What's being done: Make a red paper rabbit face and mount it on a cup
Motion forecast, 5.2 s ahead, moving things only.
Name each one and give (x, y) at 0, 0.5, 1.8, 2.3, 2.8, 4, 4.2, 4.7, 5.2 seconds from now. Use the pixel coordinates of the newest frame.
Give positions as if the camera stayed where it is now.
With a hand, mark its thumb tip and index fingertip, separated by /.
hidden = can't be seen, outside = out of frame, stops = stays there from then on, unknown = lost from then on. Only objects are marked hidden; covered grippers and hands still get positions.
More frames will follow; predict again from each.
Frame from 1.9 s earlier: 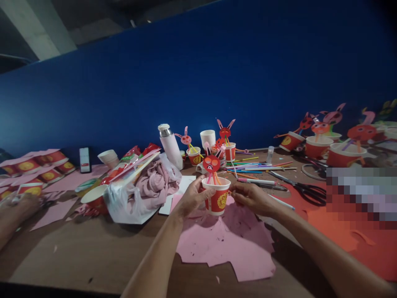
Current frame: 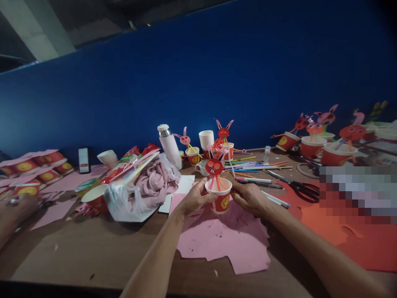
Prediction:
red paper cup with rabbit face on straws: (218, 194) (220, 192) (222, 185) (222, 186) (223, 186) (221, 184) (219, 187) (216, 186) (219, 190)
left hand: (219, 196)/(218, 177) (218, 194)/(218, 175) (212, 188)/(210, 185) (212, 189)/(211, 186) (213, 190)/(211, 186) (212, 182)/(207, 174) (214, 184)/(204, 168) (210, 178)/(199, 165) (216, 182)/(203, 166)
right hand: (234, 193)/(227, 192) (235, 189)/(231, 193) (236, 188)/(233, 191) (236, 188)/(234, 193) (236, 188)/(234, 193) (233, 185)/(229, 186) (231, 187)/(227, 189) (231, 184)/(227, 184) (226, 198)/(227, 173)

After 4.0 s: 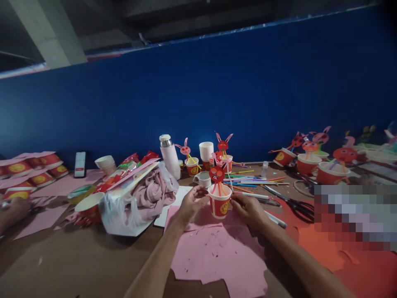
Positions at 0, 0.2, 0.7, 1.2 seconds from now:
left hand: (211, 197)/(206, 187) (213, 200)/(203, 181) (209, 193)/(199, 177) (215, 198)/(203, 180)
right hand: (232, 201)/(227, 201) (230, 203)/(225, 204) (229, 200)/(226, 199) (224, 214)/(225, 187)

